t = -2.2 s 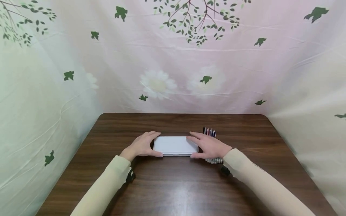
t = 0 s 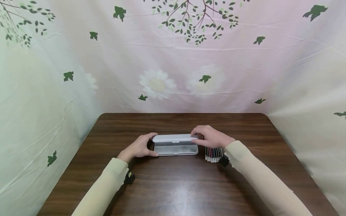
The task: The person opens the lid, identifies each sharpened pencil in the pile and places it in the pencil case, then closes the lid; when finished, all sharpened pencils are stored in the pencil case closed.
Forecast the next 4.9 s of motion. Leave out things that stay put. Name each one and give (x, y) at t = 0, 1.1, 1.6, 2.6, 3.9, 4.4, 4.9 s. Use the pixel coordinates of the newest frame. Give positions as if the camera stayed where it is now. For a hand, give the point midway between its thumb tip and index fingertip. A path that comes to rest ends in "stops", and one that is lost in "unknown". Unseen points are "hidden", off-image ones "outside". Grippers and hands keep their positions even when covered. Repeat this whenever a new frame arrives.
short green pencil: (221, 150) (221, 150) (221, 150) (221, 150) (221, 150) (224, 150) (228, 151)
right hand: (194, 141) (196, 123) (197, 131) (197, 132) (224, 146) (227, 146) (230, 149)

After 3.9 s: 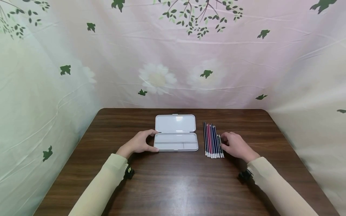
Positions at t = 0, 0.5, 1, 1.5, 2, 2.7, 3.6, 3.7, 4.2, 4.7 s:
short green pencil: (222, 146) (225, 147) (229, 148) (224, 140) (207, 139) (183, 142) (169, 149) stops
right hand: (225, 142) (228, 143) (231, 145) (225, 140) (210, 141) (183, 143) (173, 146) (175, 145) (194, 141) (214, 139)

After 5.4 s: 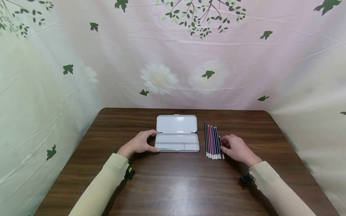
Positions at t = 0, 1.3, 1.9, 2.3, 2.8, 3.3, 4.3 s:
short black pencil: (222, 147) (226, 145) (224, 142) (219, 141) (206, 141) (190, 143) (170, 145)
right hand: (225, 145) (228, 146) (227, 143) (222, 142) (208, 142) (192, 145) (173, 146)

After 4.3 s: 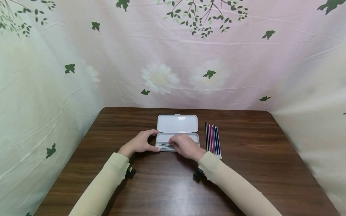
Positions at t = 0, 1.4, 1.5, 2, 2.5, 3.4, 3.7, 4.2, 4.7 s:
right hand: (173, 146) (215, 140) (218, 141) (223, 143) (223, 142) (228, 142) (229, 143) (229, 143) (224, 142)

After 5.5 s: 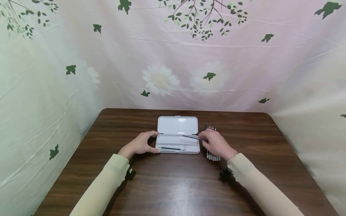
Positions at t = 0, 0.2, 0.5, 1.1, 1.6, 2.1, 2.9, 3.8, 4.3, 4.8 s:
long dark blue pencil: (199, 139) (194, 138) (186, 139) (177, 140) stops
right hand: (204, 140) (198, 139) (189, 140) (181, 141) (186, 141) (200, 140) (219, 143) (223, 143) stops

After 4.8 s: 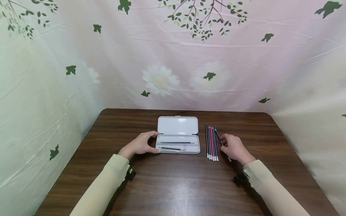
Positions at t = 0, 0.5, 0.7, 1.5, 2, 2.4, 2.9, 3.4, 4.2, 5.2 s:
long dark pencil: (222, 144) (223, 142) (222, 141) (213, 139) (204, 139) (196, 138) (186, 138) (179, 139) stops
right hand: (225, 144) (227, 142) (225, 143) (217, 142) (207, 140) (198, 139) (187, 140) (180, 139) (189, 140) (217, 144)

